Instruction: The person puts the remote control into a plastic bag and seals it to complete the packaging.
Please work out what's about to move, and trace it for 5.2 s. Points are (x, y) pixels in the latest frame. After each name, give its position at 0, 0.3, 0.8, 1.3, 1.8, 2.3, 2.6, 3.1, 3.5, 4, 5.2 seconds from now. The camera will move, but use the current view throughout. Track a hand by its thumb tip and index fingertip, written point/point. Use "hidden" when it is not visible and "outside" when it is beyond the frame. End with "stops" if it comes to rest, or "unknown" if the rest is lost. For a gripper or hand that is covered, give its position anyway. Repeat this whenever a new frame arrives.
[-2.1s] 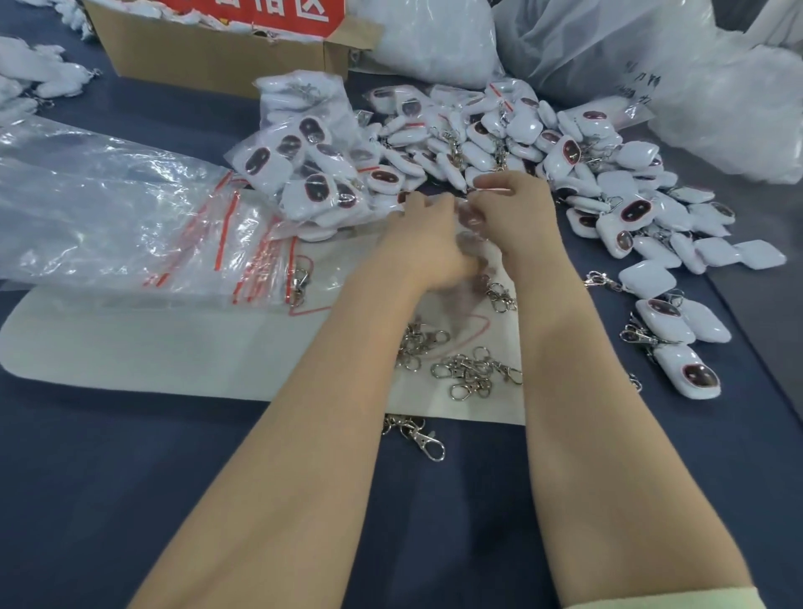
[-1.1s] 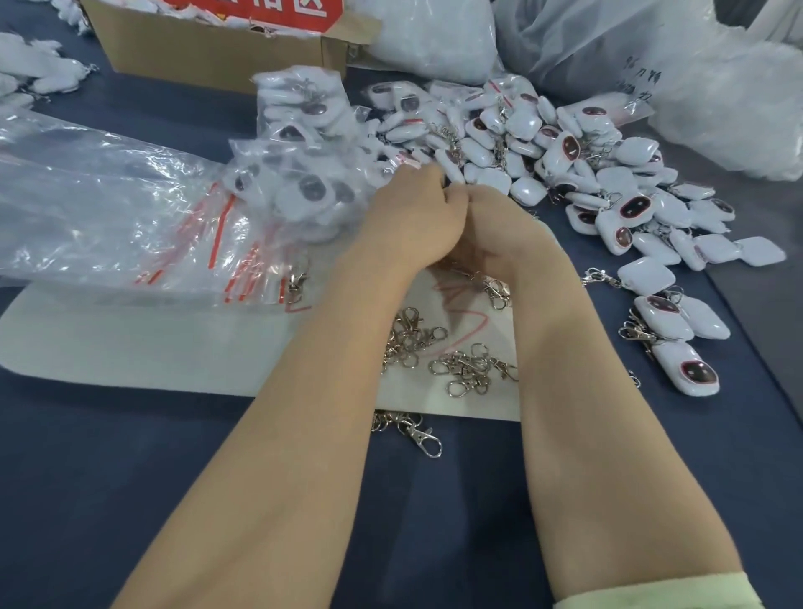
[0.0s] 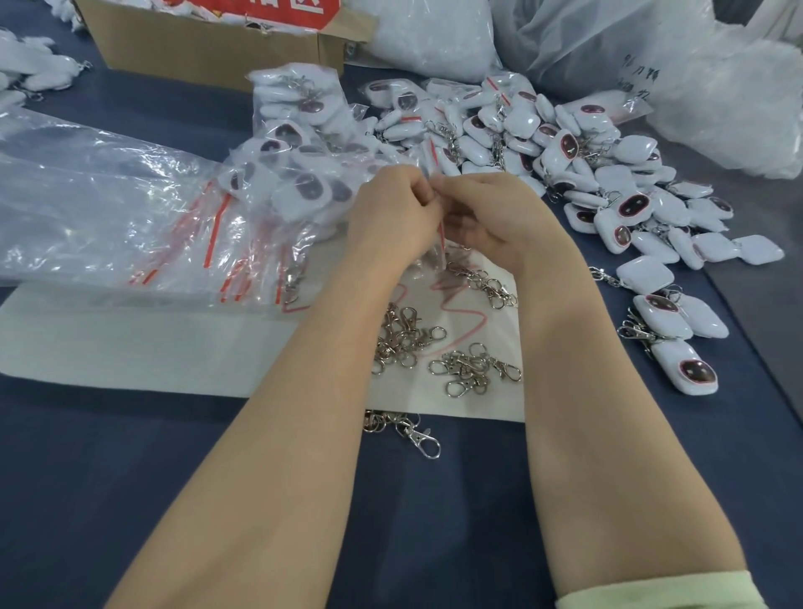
clear zip bag with red seal: (341, 188) (338, 192) (334, 183) (338, 185) (328, 186) (296, 203) (327, 256) (345, 260) stops
white keychain remote: (484, 175) (484, 175) (484, 175) (484, 175) (484, 175) (484, 175) (484, 175) (487, 181) (509, 178) (508, 172) (475, 178)
left hand: (442, 194)/(432, 208) (436, 187)/(430, 201) (428, 201)/(426, 202) (429, 205)/(423, 209) (422, 171)/(411, 182) (439, 145)/(414, 155) (452, 168)/(439, 171) (452, 218)/(432, 197) (439, 214)/(432, 196) (442, 214)/(436, 200) (445, 210)/(441, 203)
right hand: (426, 181)/(432, 190) (433, 189)/(436, 194) (424, 197)/(427, 197) (427, 205)/(429, 200) (432, 206)/(429, 213) (447, 207)/(433, 205) (448, 233)/(422, 238) (477, 211)/(464, 193) (497, 176)/(516, 154) (500, 169)/(510, 165) (479, 167)/(463, 163)

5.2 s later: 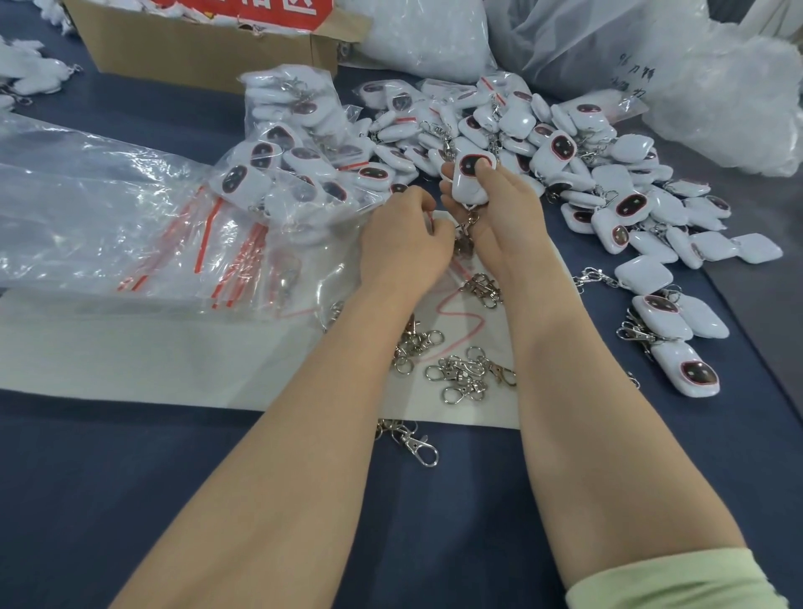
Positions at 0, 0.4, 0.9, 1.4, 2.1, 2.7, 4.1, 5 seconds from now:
clear zip bag with red seal: (344, 261) (344, 265) (358, 269) (366, 251) (424, 258) (457, 238) (448, 232) (448, 227)
white keychain remote: (472, 178) (470, 173) (482, 148) (451, 190) hidden hidden hidden hidden
white keychain remote: (532, 186) (532, 186) (532, 186) (532, 186) (532, 186) (532, 186) (504, 192) (507, 167)
left hand: (441, 212)/(437, 205) (446, 209)/(438, 197) (450, 238)/(420, 226) (418, 175)/(413, 181) (470, 164)/(448, 136) (510, 265)/(446, 143) (495, 244)/(446, 179) (495, 237)/(444, 172)
right hand: (475, 167)/(459, 163) (459, 189)/(449, 167) (473, 145)/(471, 149) (436, 182)/(453, 166) (463, 212)/(432, 213) (437, 211)/(437, 233) (497, 191)/(526, 180) (493, 173)/(506, 164)

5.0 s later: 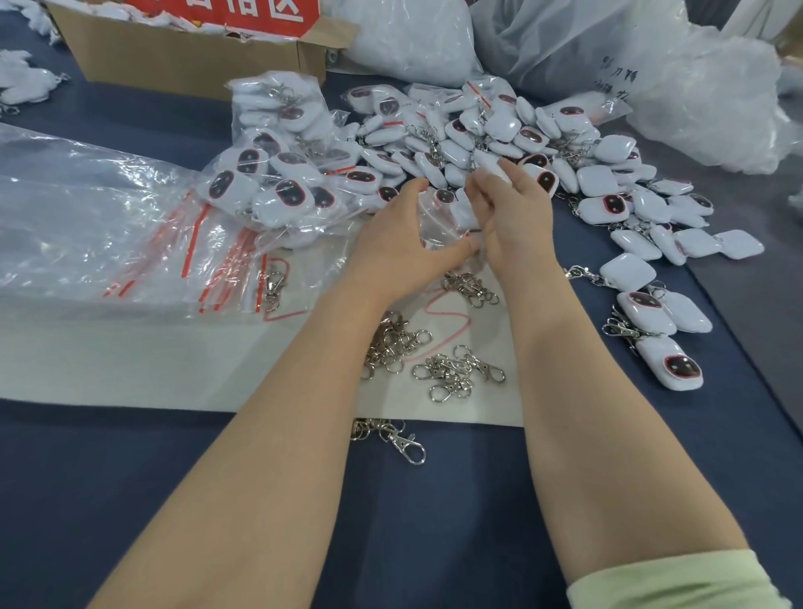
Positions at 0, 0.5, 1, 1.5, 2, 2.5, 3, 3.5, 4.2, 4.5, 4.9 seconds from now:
clear zip bag with red seal: (435, 229) (436, 226) (435, 227) (437, 226) (436, 226) (435, 226) (436, 225) (436, 227) (423, 251) (450, 236) (438, 222)
white keychain remote: (492, 168) (494, 164) (478, 171) (471, 175) (461, 179) (464, 174) (468, 180) (461, 185) (486, 169) (480, 174) (473, 157)
left hand: (481, 237)/(430, 174) (475, 234)/(429, 175) (477, 236)/(431, 177) (477, 235)/(435, 180) (476, 233)/(438, 174) (476, 236)/(438, 180) (481, 236)/(432, 174) (480, 235)/(437, 180) (410, 134)/(406, 147) (501, 268)/(430, 156) (484, 226)/(404, 142)
right hand: (479, 175)/(492, 166) (491, 151)/(477, 163) (472, 162)/(457, 172) (460, 162)/(453, 167) (462, 171)/(441, 174) (453, 188)/(446, 171) (452, 175)/(452, 174) (459, 178)/(439, 177) (472, 183)/(466, 158) (473, 176)/(460, 161) (468, 150)/(469, 157)

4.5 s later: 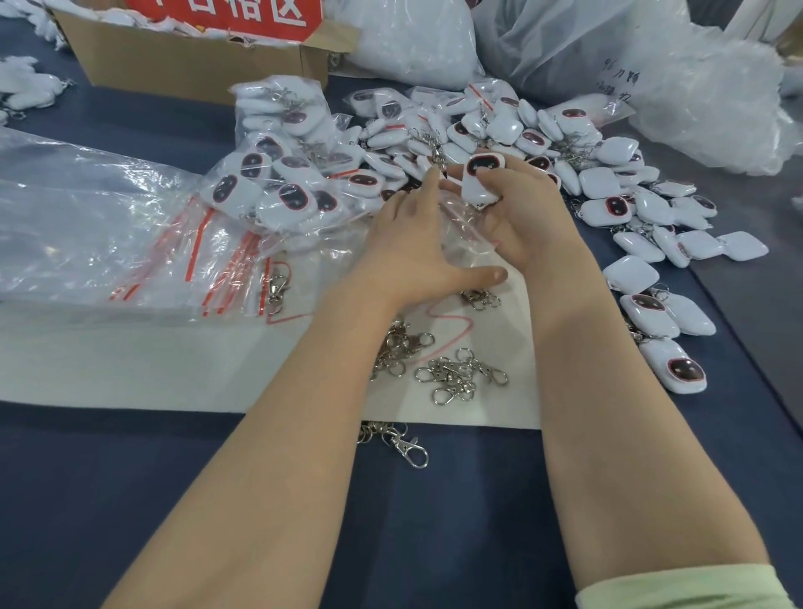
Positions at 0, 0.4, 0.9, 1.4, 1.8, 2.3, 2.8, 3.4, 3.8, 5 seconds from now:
clear zip bag with red seal: (452, 239) (440, 224) (436, 224) stops
white keychain remote: (482, 177) (475, 161) hidden hidden hidden hidden hidden hidden hidden hidden
white keychain remote: hidden hidden (477, 210) (473, 201) (489, 182) (483, 184) (483, 184) (475, 171) (434, 183) hidden
left hand: (502, 271)/(432, 160) (486, 229)/(406, 146) (485, 229)/(406, 150) (480, 229)/(409, 154) (480, 228)/(409, 155) (483, 230)/(409, 157) (480, 229)/(410, 156) (481, 230)/(411, 155) (482, 228)/(408, 156) (458, 247)/(418, 174)
right hand: (475, 179)/(462, 164) (470, 153)/(471, 160) (491, 170)/(471, 169) (480, 191)/(481, 214) (478, 176)/(472, 179) (469, 181)/(469, 181) (486, 176)/(472, 179) (475, 171)/(472, 169) (434, 172)/(454, 166) (456, 199)/(467, 178)

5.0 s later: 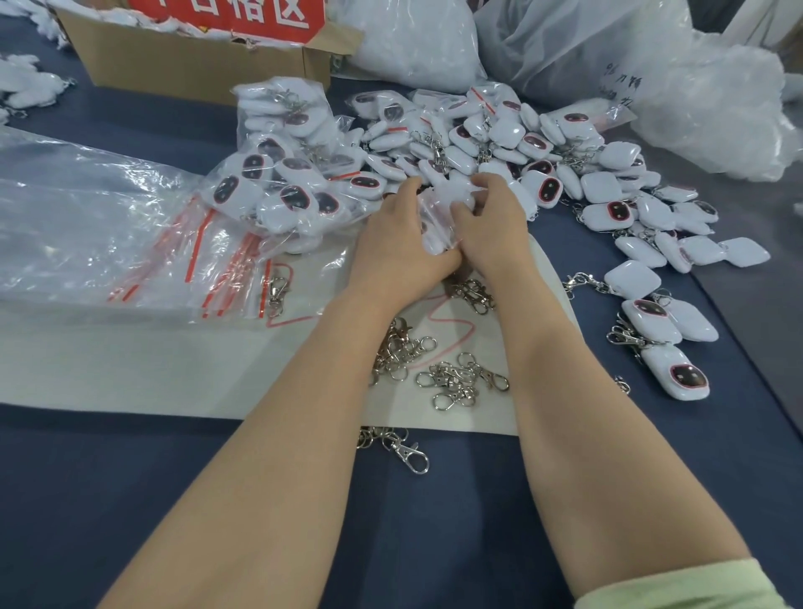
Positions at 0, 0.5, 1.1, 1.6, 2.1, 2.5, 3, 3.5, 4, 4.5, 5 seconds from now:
white keychain remote: (517, 198) (498, 158) (498, 172) (488, 178) (476, 181) (475, 179) (438, 186) hidden hidden hidden hidden
white keychain remote: hidden hidden hidden hidden hidden hidden hidden hidden (528, 192) (534, 182) (504, 183)
left hand: (460, 251)/(420, 177) (475, 245)/(421, 173) (471, 243)/(420, 173) (470, 246)/(419, 173) (471, 246)/(421, 174) (472, 246)/(428, 181) (474, 237)/(412, 166) (459, 231)/(417, 158) (463, 221)/(420, 190) stops
right hand: (458, 203)/(469, 182) (502, 164)/(504, 154) (485, 170)/(484, 171) (480, 167)/(476, 167) (480, 171)/(462, 173) (463, 194)/(456, 180) (437, 181)/(466, 186) (425, 180)/(427, 226) (491, 215)/(489, 189) (523, 182)/(547, 172) (488, 177)/(491, 174)

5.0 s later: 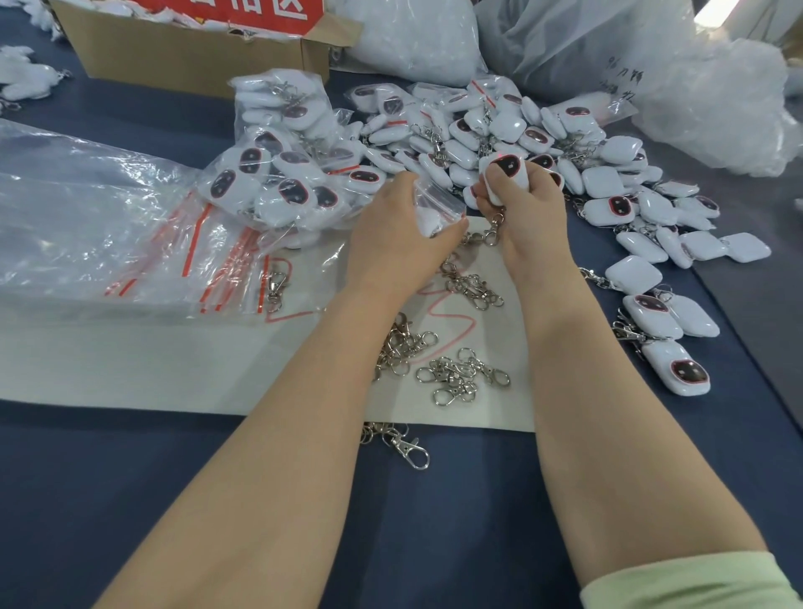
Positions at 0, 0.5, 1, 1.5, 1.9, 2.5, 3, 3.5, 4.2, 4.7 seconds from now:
white keychain remote: (504, 177) (498, 182) (497, 174) (451, 183) hidden hidden hidden hidden hidden hidden
white keychain remote: (474, 197) (474, 197) (474, 197) (476, 197) (477, 197) (478, 197) (481, 206) (506, 174) (489, 181) (485, 179)
left hand: (464, 215)/(420, 187) (465, 218)/(423, 188) (466, 217)/(424, 187) (472, 216)/(423, 164) (461, 208)/(421, 154) (457, 208)/(429, 198) stops
right hand: (489, 171)/(492, 168) (501, 170)/(487, 174) (489, 188)/(480, 164) (442, 173)/(469, 176) (446, 181)/(430, 174) (477, 207)/(485, 180) (463, 205)/(501, 192) (480, 168)/(492, 172) (493, 164)/(480, 171) (479, 188)/(471, 168)

